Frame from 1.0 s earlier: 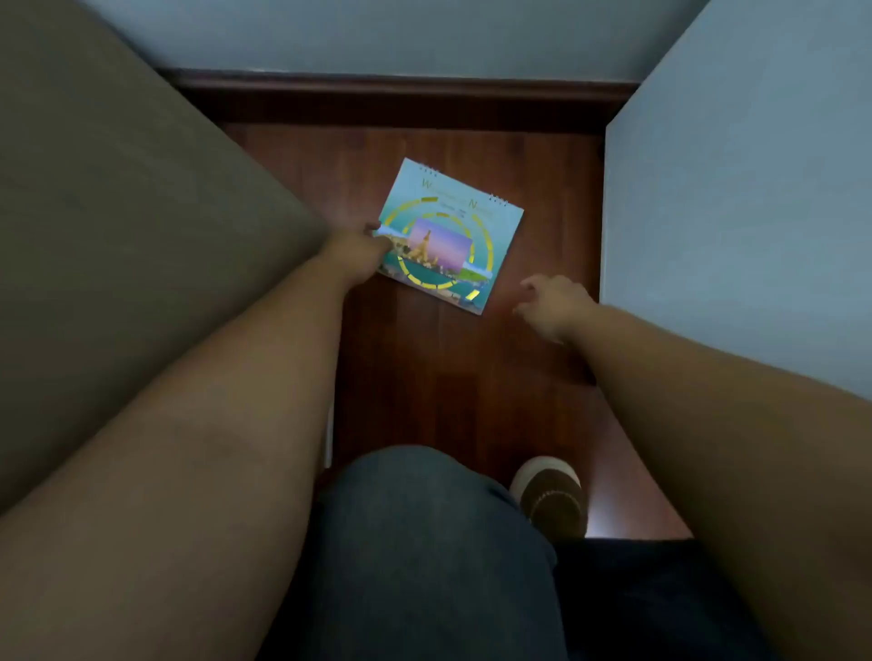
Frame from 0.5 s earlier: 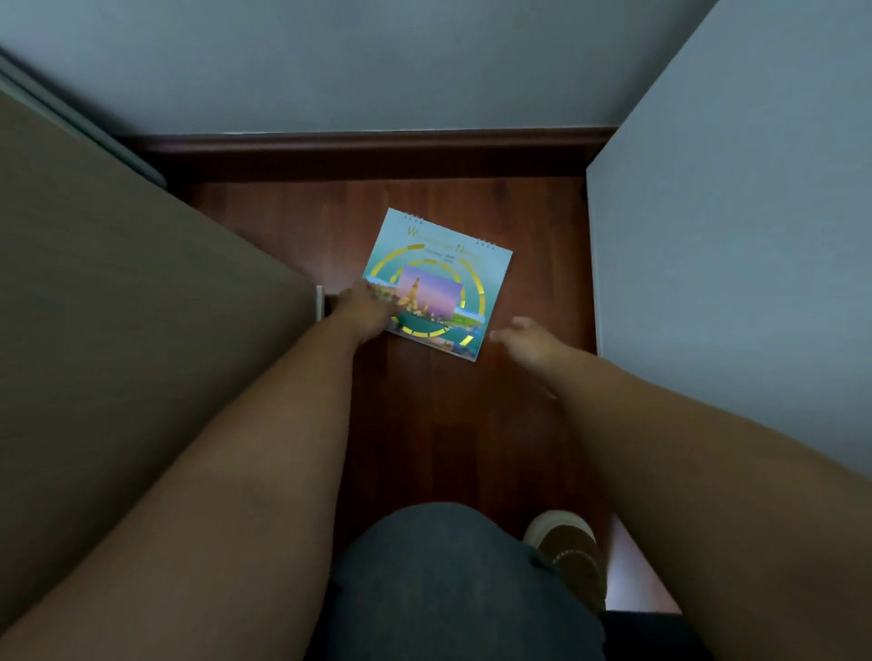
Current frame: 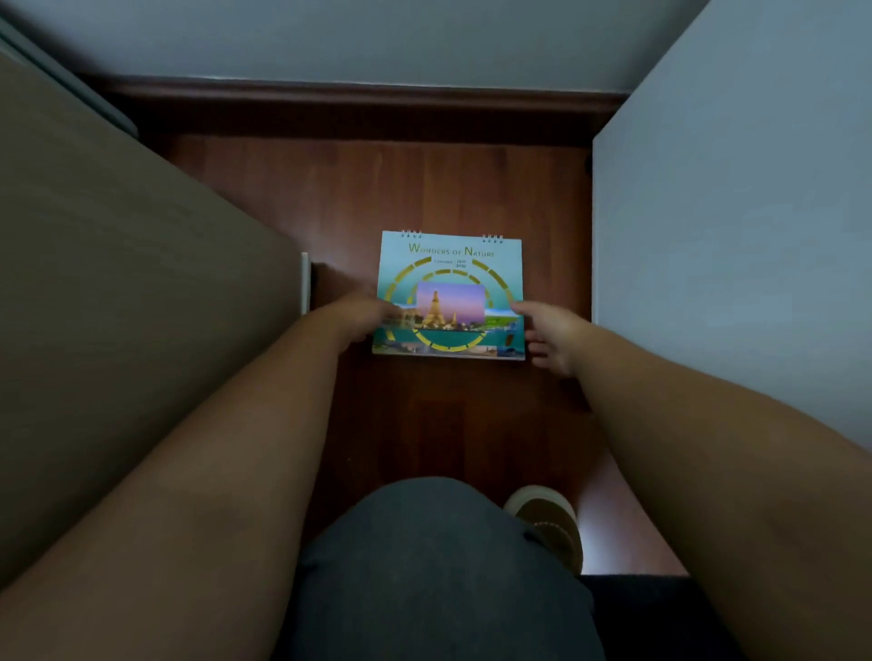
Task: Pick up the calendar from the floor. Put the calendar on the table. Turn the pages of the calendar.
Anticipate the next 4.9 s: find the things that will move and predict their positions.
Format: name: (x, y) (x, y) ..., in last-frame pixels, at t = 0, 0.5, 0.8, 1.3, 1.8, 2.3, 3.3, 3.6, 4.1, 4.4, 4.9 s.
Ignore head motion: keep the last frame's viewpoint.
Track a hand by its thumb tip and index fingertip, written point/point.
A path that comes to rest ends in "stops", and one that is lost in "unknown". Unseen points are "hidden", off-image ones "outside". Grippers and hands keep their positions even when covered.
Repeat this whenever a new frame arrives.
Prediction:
spiral-bound desk calendar: (450, 296) (471, 268) (531, 275) hidden hidden hidden hidden hidden hidden hidden hidden
left hand: (403, 312)/(403, 306) (386, 293)/(375, 274) (311, 349)/(290, 308) unknown
right hand: (509, 305)/(512, 318) (561, 317)/(574, 319) (746, 385)/(769, 389) unknown

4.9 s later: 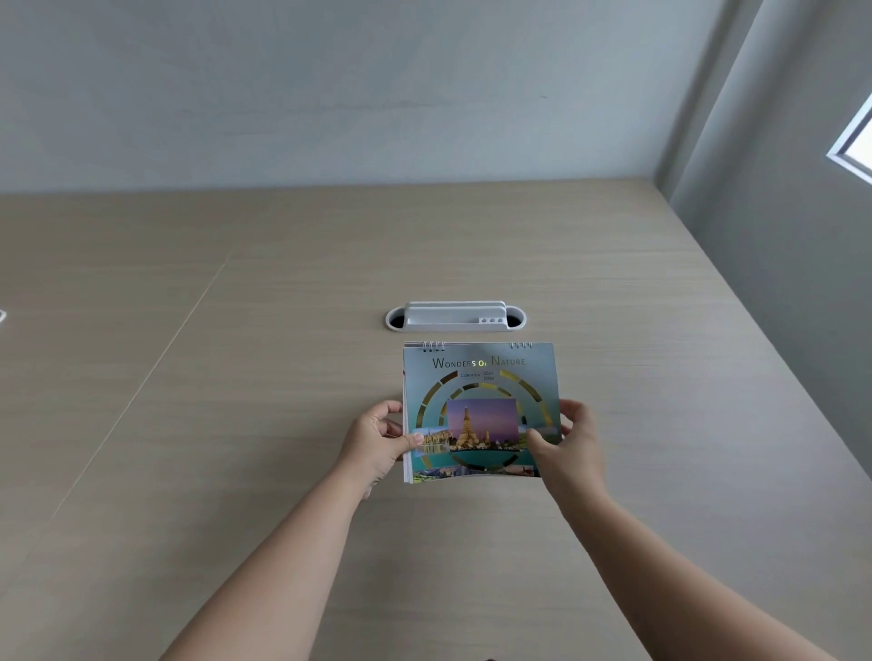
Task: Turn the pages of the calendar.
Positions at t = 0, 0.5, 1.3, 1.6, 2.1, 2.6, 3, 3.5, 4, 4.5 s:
spiral-bound desk calendar: (481, 412) (482, 415) (478, 414) (481, 384) (475, 393) (476, 413) (479, 387) (475, 392) (471, 360) (460, 333)
left hand: (420, 442)/(410, 415) (427, 445)/(405, 413) (404, 458)/(414, 453) (391, 315)/(420, 305) (420, 374)/(408, 352) (424, 424)/(413, 392) (375, 313)/(387, 296) (417, 400)/(411, 382) (407, 309)/(396, 316) (403, 289)/(398, 296)
right hand: (527, 430)/(548, 404) (549, 427)/(554, 404) (566, 379)/(558, 378) (603, 396)/(575, 403) (525, 418)/(532, 384) (535, 434)/(535, 415) (589, 322)/(573, 307) (534, 405)/(535, 390) (528, 307)/(531, 323) (514, 288)/(514, 307)

